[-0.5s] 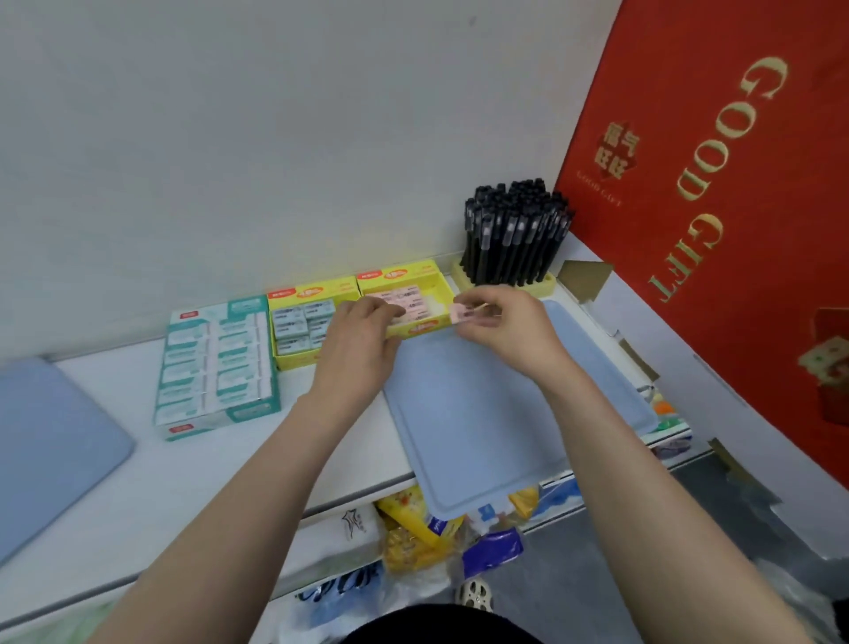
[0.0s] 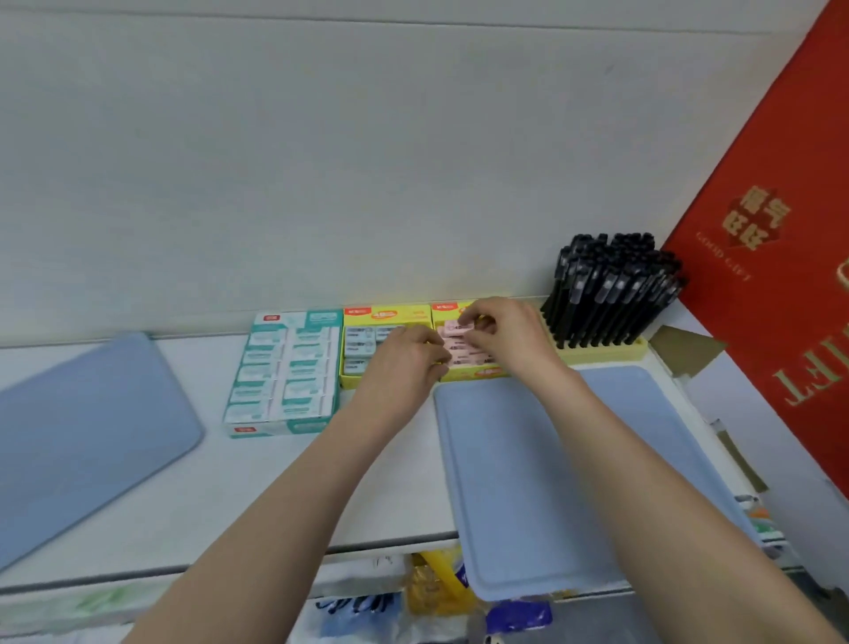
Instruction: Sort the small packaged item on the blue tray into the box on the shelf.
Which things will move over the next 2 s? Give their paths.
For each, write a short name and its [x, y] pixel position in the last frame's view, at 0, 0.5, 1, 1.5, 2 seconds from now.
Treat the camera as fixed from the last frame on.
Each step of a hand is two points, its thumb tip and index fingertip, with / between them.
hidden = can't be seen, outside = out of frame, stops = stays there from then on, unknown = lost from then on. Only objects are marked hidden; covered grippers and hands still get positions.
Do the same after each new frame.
left hand: [441, 363]/[445, 357] [446, 357]/[449, 349] [442, 363]/[443, 346] [413, 377]/[419, 365] [381, 380]/[401, 360]
right hand: [470, 337]/[462, 326] [474, 329]/[459, 321] [463, 366]/[468, 347] [468, 366]/[463, 333] [453, 371]/[451, 348]

